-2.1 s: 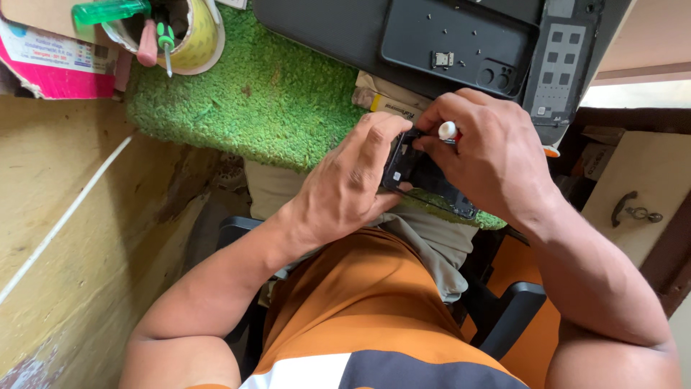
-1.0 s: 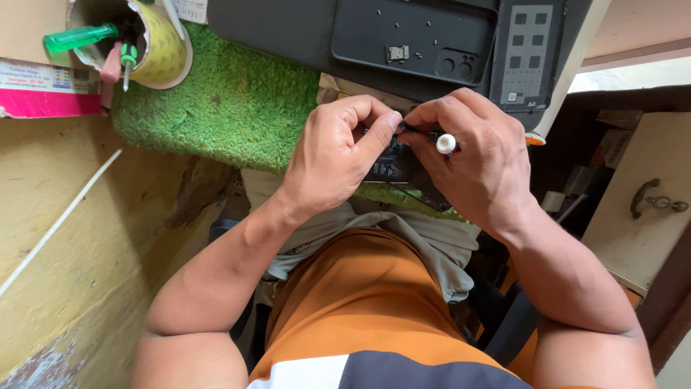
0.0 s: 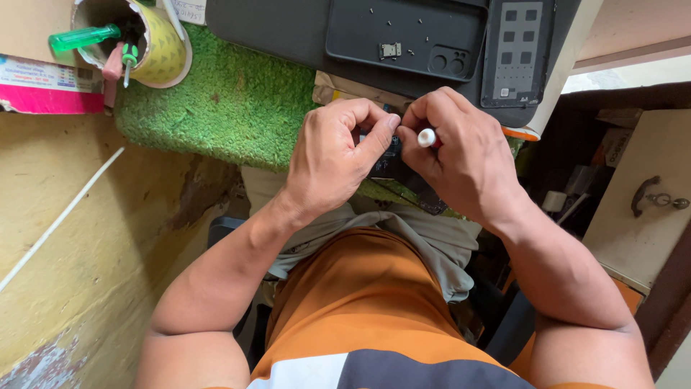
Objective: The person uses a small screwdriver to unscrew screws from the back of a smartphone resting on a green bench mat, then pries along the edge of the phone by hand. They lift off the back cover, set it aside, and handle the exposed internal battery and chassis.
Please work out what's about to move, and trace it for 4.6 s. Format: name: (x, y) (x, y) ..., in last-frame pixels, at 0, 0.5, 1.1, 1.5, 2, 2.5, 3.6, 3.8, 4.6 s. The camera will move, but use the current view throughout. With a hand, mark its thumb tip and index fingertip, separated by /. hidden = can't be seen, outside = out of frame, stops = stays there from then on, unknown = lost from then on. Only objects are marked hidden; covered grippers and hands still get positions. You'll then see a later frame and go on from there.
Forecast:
small red screwdriver with white cap: (429, 138) (454, 128) (502, 152) (531, 167) (469, 165) (491, 168) (424, 118) (431, 121) (436, 119)
smartphone body with exposed battery: (391, 160) (397, 155) (399, 150) (399, 150) (399, 150) (417, 151) stops
black phone inner frame cover: (397, 166) (403, 167) (365, 144) (273, 114) (283, 117) (284, 109) stops
left hand: (395, 119)/(388, 129) (395, 115)/(387, 129) (309, 97)/(321, 108) (205, 48)/(220, 60) (246, 40)/(238, 42) (219, 55)/(211, 45) outside outside (461, 290)/(462, 279)
right hand: (403, 135)/(417, 125) (425, 126)/(435, 126) (614, 85)/(623, 80) (487, 163)/(504, 134) (428, 185)/(454, 125) (439, 187)/(472, 131) (427, 147)/(429, 108) (437, 146)/(439, 110) (450, 132)/(444, 120)

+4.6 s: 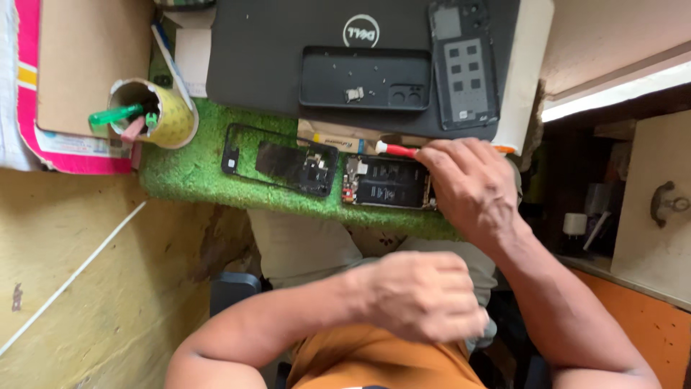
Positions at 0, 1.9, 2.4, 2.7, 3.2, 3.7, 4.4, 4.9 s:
smartphone body with exposed battery: (395, 183) (395, 183) (395, 183) (395, 183) (395, 183) (395, 183) (416, 182) (417, 179)
right hand: (432, 163)/(423, 153) (442, 213)/(461, 157) (439, 206)/(459, 151) (441, 208)/(461, 150) (439, 213)/(456, 156) (439, 210)/(454, 152) (448, 204)/(457, 154) (469, 201)/(479, 129)

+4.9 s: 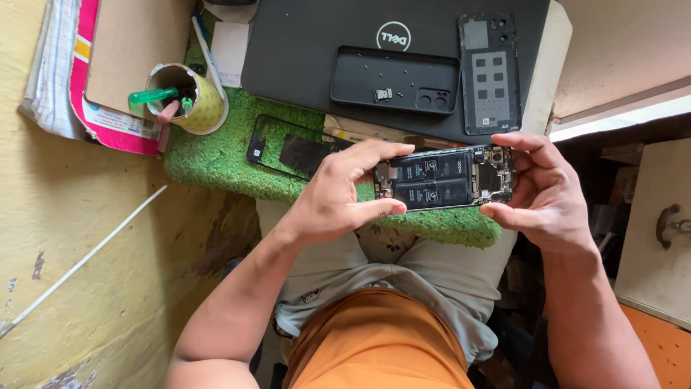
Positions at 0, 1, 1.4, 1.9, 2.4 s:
smartphone body with exposed battery: (443, 178) (405, 166) (399, 161) (387, 158) (365, 156)
left hand: (401, 207)/(406, 147) (385, 165)/(421, 153) (384, 166)/(412, 145) (380, 166)/(397, 137) (389, 187)/(371, 135)
right hand: (485, 208)/(498, 139) (425, 210)/(424, 184) (413, 222)/(413, 216) (414, 215)/(417, 205) (402, 223)/(408, 199)

